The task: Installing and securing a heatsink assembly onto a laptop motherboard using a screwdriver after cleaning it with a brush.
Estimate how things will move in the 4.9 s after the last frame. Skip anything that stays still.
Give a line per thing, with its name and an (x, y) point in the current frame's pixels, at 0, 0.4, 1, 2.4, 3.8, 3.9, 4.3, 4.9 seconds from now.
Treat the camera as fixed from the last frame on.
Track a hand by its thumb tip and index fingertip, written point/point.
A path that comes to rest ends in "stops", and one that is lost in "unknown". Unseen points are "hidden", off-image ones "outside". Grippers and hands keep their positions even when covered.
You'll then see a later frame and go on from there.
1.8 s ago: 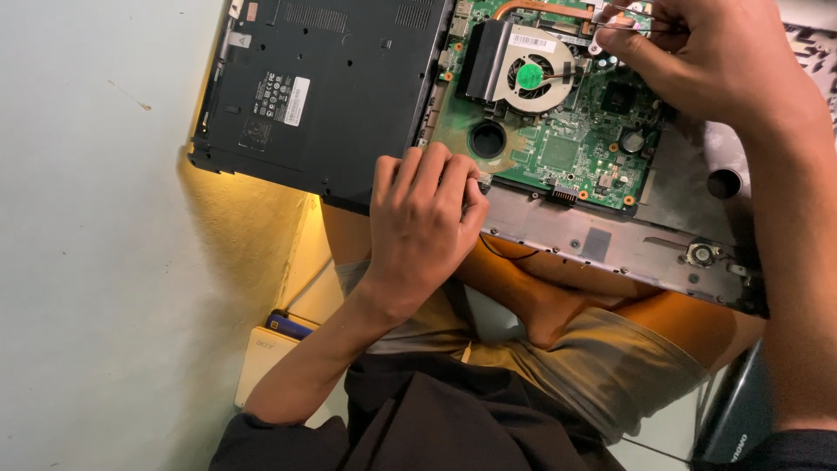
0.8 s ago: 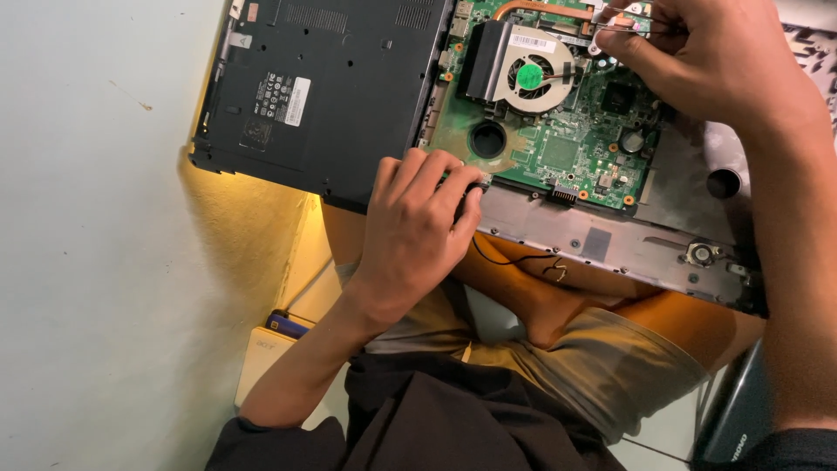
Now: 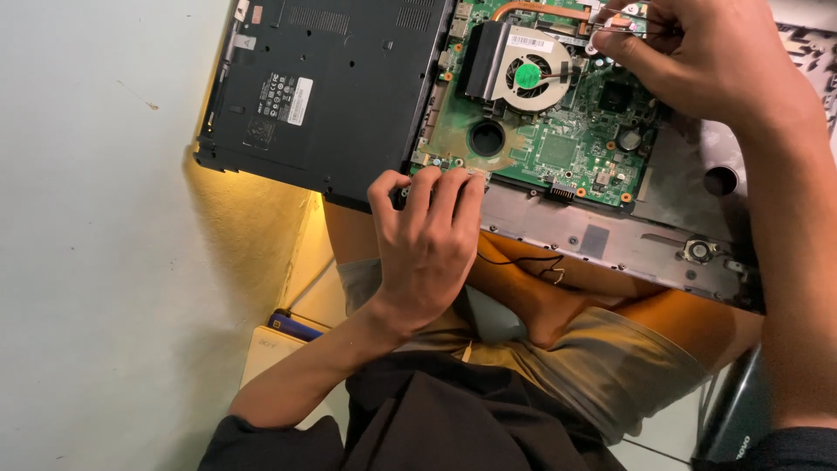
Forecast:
black curved-tip tweezers: (638, 25) (638, 24) (638, 25) (637, 27) (634, 35) (634, 41) (625, 54) (625, 46)
left hand: (462, 175)/(473, 183) (447, 178)/(474, 179) (471, 180)/(472, 179) (476, 193)/(473, 185) (474, 189)/(479, 176) (476, 190)/(480, 178) (479, 185)/(477, 177) (473, 179)/(468, 173)
right hand: (603, 40)/(682, 49) (603, 36)/(676, 47) (603, 39)/(608, 23) (601, 42)/(689, 53) (602, 51)/(603, 25) (601, 56)/(604, 26) (586, 66)/(631, 18) (582, 58)/(610, 6)

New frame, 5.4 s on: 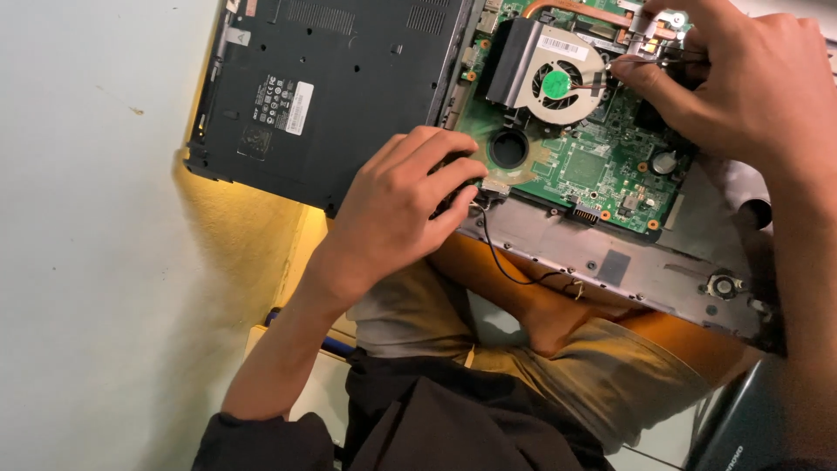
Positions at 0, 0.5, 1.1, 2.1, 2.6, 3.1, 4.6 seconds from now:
black curved-tip tweezers: (667, 58) (665, 58) (666, 61) (668, 56) hidden hidden (523, 190)
left hand: (470, 183)/(479, 175) (460, 169)/(464, 191) (473, 161)/(482, 200) (455, 161)/(471, 208) (491, 148)/(483, 182) (510, 165)/(479, 161) (465, 237)/(469, 187)
right hand: (616, 67)/(652, 20) (612, 71)/(653, 24) (615, 70)/(652, 19) (623, 69)/(695, 45) unknown

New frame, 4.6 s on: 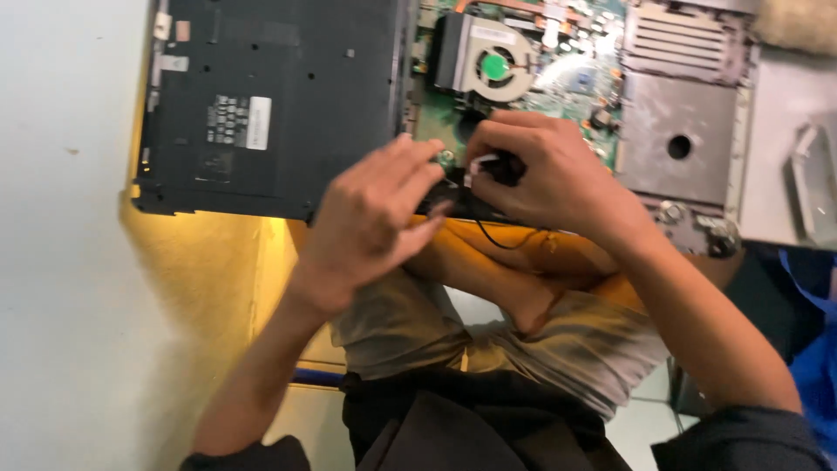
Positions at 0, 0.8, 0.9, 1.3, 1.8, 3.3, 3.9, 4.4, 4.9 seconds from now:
black curved-tip tweezers: (497, 162) (490, 170) (491, 171) (490, 173) (514, 166) (516, 194) (527, 161) (520, 167) (519, 169)
left hand: (451, 218)/(449, 168) (455, 180)/(450, 181) (452, 181)/(451, 179) (448, 187)/(450, 183) (441, 175)/(449, 158) (481, 162)/(467, 162) (475, 203)/(465, 182) (471, 195)/(471, 174) (480, 198)/(473, 157)
right hand: (476, 176)/(473, 165) (475, 170)/(477, 162) (476, 172)/(477, 163) (475, 166)/(479, 166) (495, 178)/(482, 160) (493, 190)/(490, 178) (517, 161)/(504, 150) (509, 169)/(500, 155) (502, 173)/(501, 154)

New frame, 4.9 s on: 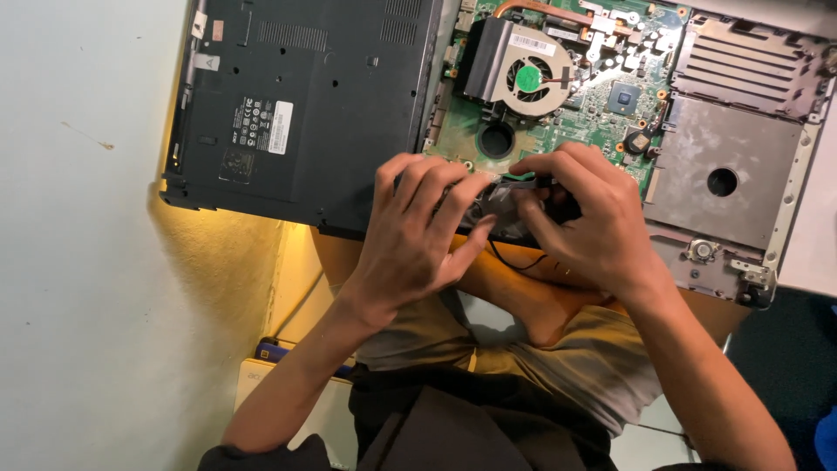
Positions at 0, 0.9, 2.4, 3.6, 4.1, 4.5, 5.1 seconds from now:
cooling fan with copper heatsink pipe: (528, 65) (528, 65) (526, 83) (497, 112) (496, 112) (497, 114) (501, 116)
black curved-tip tweezers: (536, 190) (524, 192) outside outside outside outside (615, 59)
left hand: (491, 216)/(487, 174) (429, 211)/(431, 219) (589, 14)/(551, 2) (487, 172)/(522, 92) (479, 169)/(522, 97) (482, 169)/(527, 94) (502, 167)/(534, 79)
right hand: (518, 191)/(519, 172) (511, 196)/(506, 179) (615, 20)/(618, 8) outside outside (627, 13)/(639, 10) (584, 112)/(575, 67)

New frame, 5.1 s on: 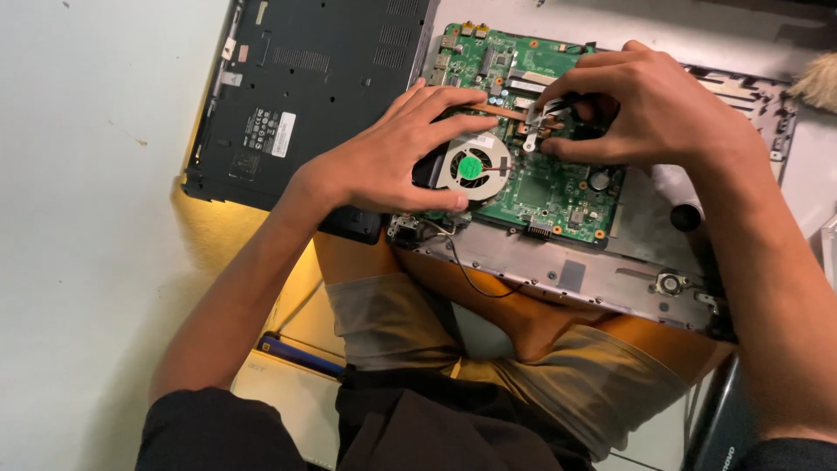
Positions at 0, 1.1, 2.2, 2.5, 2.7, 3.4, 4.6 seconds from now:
black curved-tip tweezers: (568, 105) (562, 102) (618, 52) (590, 107) (580, 115) (535, 148) (535, 148)
thin black cable: (481, 292) (481, 292) (481, 292) (481, 292) (481, 292) (478, 243) (522, 221)
left hand: (468, 201)/(498, 122) (439, 213)/(454, 136) (467, 223)/(480, 111) (473, 225)/(481, 103) (482, 203)/(492, 102) (459, 160)/(472, 99) (493, 168)/(457, 93)
right hand: (548, 151)/(540, 110) (549, 147)/(540, 105) (607, 72)/(594, 55) (585, 126)/(580, 93) (537, 180)/(547, 143) (460, 237)/(461, 228) (455, 229)/(447, 225)

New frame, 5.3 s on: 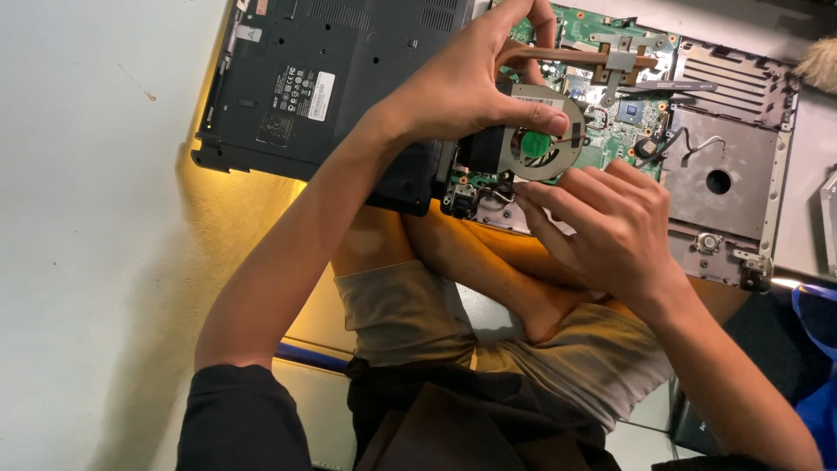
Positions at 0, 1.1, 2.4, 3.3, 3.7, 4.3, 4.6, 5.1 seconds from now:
cooling fan with copper heatsink pipe: (536, 120) (534, 136) (522, 138) (529, 155) (538, 164) (537, 173) (539, 172) (538, 179)
left hand: (569, 128)/(549, 52) (561, 141)/(533, 73) (541, 136)/(514, 96) (554, 176)/(540, 105) (567, 187)/(556, 107) (563, 189)/(565, 116) (567, 184)/(563, 112) (568, 207)/(560, 125)
right hand: (518, 194)/(525, 197) (527, 207)/(551, 205) (565, 190)/(573, 190) (585, 194)/(592, 179) (593, 181)/(613, 154) (605, 168)/(601, 160) (597, 176)/(594, 145) (589, 177)/(579, 153)

